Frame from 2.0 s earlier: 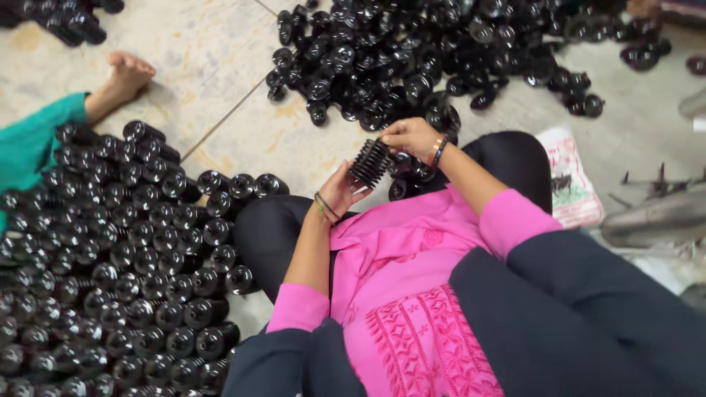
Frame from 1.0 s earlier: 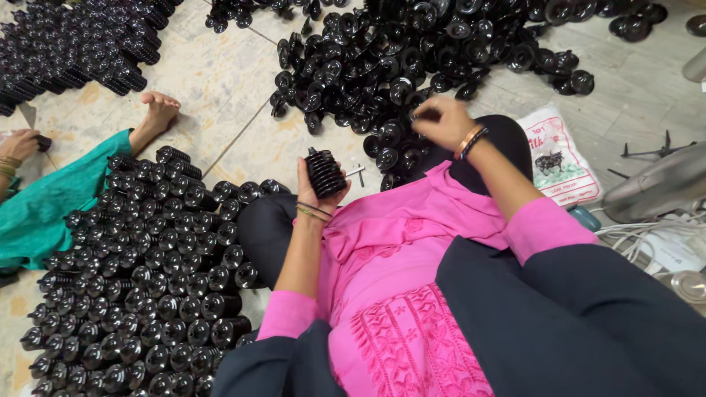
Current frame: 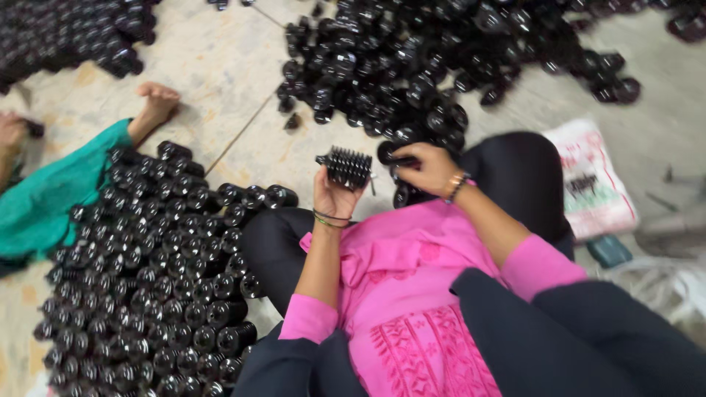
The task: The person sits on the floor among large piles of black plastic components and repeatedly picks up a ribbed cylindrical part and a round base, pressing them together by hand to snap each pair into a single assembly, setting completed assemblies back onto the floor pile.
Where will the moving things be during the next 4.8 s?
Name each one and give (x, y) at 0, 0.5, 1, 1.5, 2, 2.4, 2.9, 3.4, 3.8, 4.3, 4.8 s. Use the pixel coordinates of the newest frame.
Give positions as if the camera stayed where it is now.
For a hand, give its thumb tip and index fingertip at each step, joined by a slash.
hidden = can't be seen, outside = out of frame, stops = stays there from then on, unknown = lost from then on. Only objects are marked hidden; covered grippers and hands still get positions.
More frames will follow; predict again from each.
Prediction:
black ribbed stack of discs: (347, 167) (326, 160) (315, 166) (272, 178) stops
black ribbed stack of discs: hidden hidden hidden hidden hidden hidden hidden hidden (408, 213) (386, 205) (367, 198)
left hand: (324, 167)/(341, 156) (325, 142)/(307, 144) (352, 179)/(328, 180) (296, 182)/(287, 165) (393, 194)/(380, 188) (389, 175)/(397, 164) outside (348, 178)/(331, 165) (408, 184)/(427, 197) (347, 166)/(357, 175) (354, 176)/(366, 182)
right hand: (402, 172)/(399, 155) (420, 165)/(422, 150) (426, 156)/(428, 144) (423, 176)/(425, 165) (420, 173)/(423, 163) (436, 150)/(440, 142) (455, 131)/(463, 126) (421, 160)/(423, 152) (405, 203)/(405, 195) (404, 178)/(407, 155) (394, 169)/(397, 164)

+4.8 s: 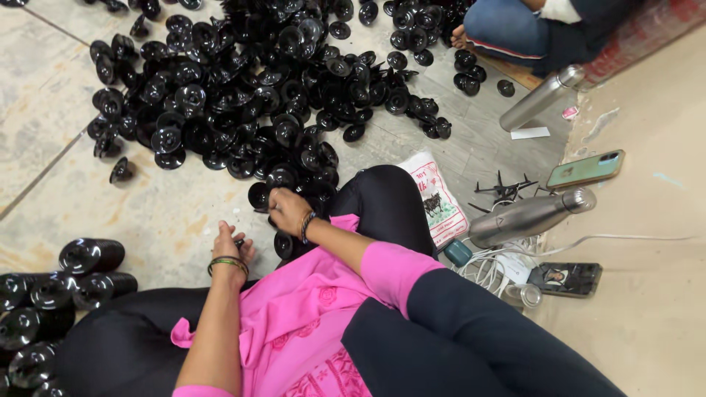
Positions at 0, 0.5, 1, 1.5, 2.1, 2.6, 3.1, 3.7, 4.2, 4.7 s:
black ribbed stack of discs: (239, 244) (252, 244) (235, 241) (256, 233) (243, 230) (241, 229) (257, 228) (232, 226) (245, 227) (244, 227)
left hand: (219, 221)/(234, 225) (231, 219)/(253, 221) (233, 216)/(225, 223) (247, 213)/(250, 213) (248, 212)/(239, 211) (243, 206)/(236, 212) (247, 209)/(249, 208) (235, 208)/(221, 211) (232, 204)/(232, 211) (232, 203)/(234, 209)
right hand: (268, 208)/(270, 202) (257, 238)/(249, 232) (258, 208)/(256, 206) (260, 231)/(263, 221) (267, 231)/(265, 221) (283, 203)/(280, 195) (264, 226)/(251, 215) (282, 194)/(269, 187) (291, 176)/(286, 168) (271, 192)/(269, 189)

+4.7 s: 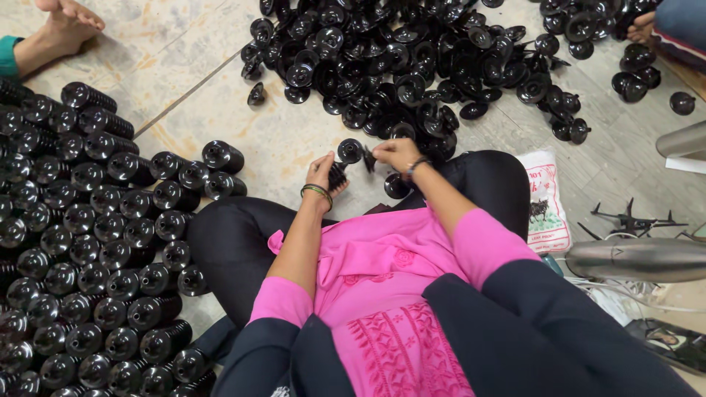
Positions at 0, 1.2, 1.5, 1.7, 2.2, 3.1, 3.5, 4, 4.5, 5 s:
black ribbed stack of discs: (335, 174) (324, 172) (332, 172) (340, 173) (341, 165) (344, 162) (346, 167) hidden hidden hidden
black plastic disc: (350, 150) (348, 152) (353, 154) (356, 166) hidden hidden hidden hidden hidden hidden
left hand: (332, 149)/(331, 155) (328, 153)/(315, 158) (336, 156)/(323, 159) (346, 162)/(335, 160) (346, 159)/(332, 154) (344, 153)/(336, 147) (332, 147)/(347, 157) (344, 180)/(347, 166) (267, 167)/(258, 153) (300, 101)/(265, 76)
right hand: (368, 150)/(367, 147) (352, 157)/(339, 150) (355, 152)/(352, 146) (361, 162)/(357, 157) (354, 136)/(350, 135) (362, 163)/(356, 148) (353, 161)/(351, 147) (374, 176)/(371, 150) (376, 198)/(371, 180) (374, 209)/(372, 199)

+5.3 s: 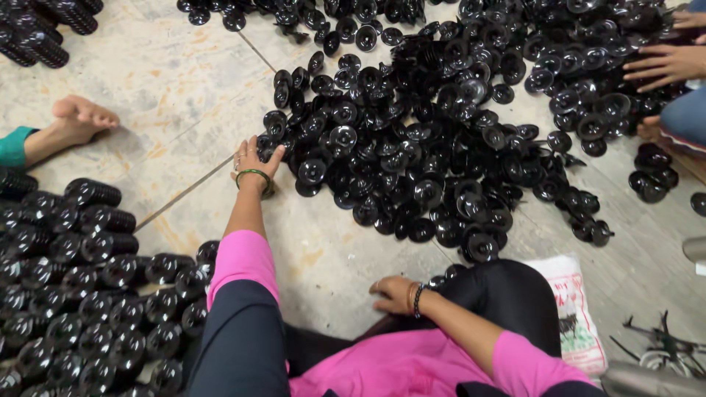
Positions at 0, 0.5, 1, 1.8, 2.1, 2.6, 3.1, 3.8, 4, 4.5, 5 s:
black ribbed stack of discs: hidden hidden hidden (333, 222) (346, 252) (359, 277) (357, 270) (353, 264) (352, 267) (342, 263) (337, 263)
left hand: (289, 146)/(255, 129) (399, 192)/(376, 175) (297, 184)/(268, 151) (331, 215)/(331, 202) (331, 226)/(352, 230) (348, 261)/(360, 255) (359, 254)/(351, 245) (340, 237)/(357, 235) (341, 245)/(352, 244) (345, 239)/(340, 245) (340, 236)/(337, 245)
right hand: (376, 306)/(370, 291) (374, 308)/(370, 294) (372, 280)/(366, 253) (395, 207)/(400, 203) (356, 268)/(345, 250) (369, 275)/(365, 267) (363, 270)/(359, 263) (368, 266)/(364, 248) (358, 276)/(355, 258) (393, 228)/(392, 226) (369, 248)/(368, 243)

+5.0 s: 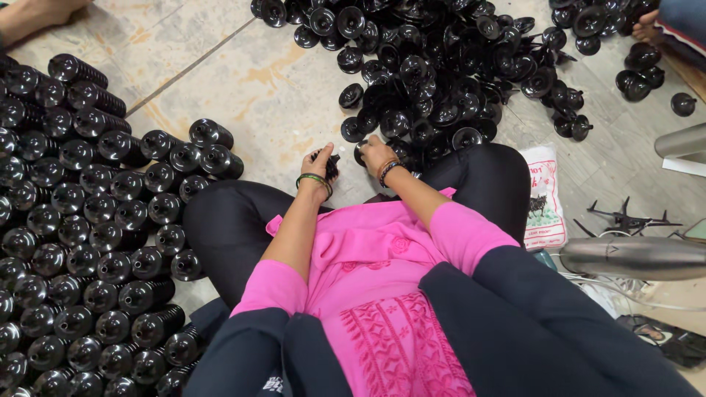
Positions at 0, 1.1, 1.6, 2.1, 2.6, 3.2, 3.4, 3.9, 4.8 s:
black ribbed stack of discs: (328, 165) (330, 168) (337, 166) (342, 160) (349, 159) (323, 151) (328, 153) (338, 156) (326, 172)
black plastic disc: (353, 129) (353, 129) (353, 129) (353, 129) (353, 129) (350, 127) (364, 145) (360, 149) hidden
left hand: (331, 139)/(328, 149) (336, 144)/(334, 150) (343, 150)/(332, 150) (342, 144)/(336, 143) (351, 148)/(344, 144) (325, 137)/(309, 141) (331, 140)/(315, 141) (343, 150)/(330, 143) (314, 151)/(308, 148)
right hand: (359, 155)/(358, 150) (357, 148)/(354, 141) (372, 134)/(365, 121) (389, 127)/(387, 124) (374, 152)/(370, 142) (352, 135)/(339, 128) (360, 137)/(358, 134) (366, 139)/(362, 136) (325, 167)/(324, 162)

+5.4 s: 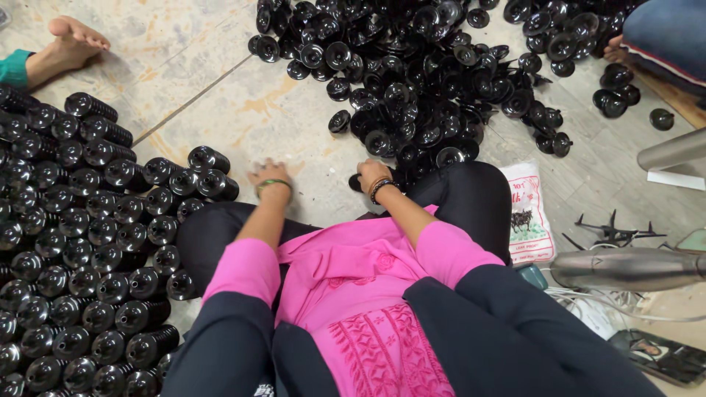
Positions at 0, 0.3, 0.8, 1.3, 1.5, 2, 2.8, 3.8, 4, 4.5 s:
black ribbed stack of discs: (276, 187) (247, 182) stops
black ribbed stack of discs: hidden (321, 193) (331, 185) (329, 184) (329, 181) (337, 185) (340, 176) (337, 184) stops
left hand: (284, 176)/(282, 159) (336, 175)/(332, 177) (313, 156)/(336, 166) (311, 155)/(330, 165) (308, 153)/(329, 163) (323, 154)/(346, 162) (320, 155)/(342, 156) (334, 161)/(332, 164) stops
right hand: (356, 175)/(358, 169) (327, 185)/(329, 177) (383, 154)/(388, 139) (372, 178)/(381, 166) (362, 173)/(368, 166) (342, 183)/(335, 177) (351, 170)/(346, 159) (364, 153)/(372, 149) (343, 181)/(339, 171) (354, 144)/(351, 129)

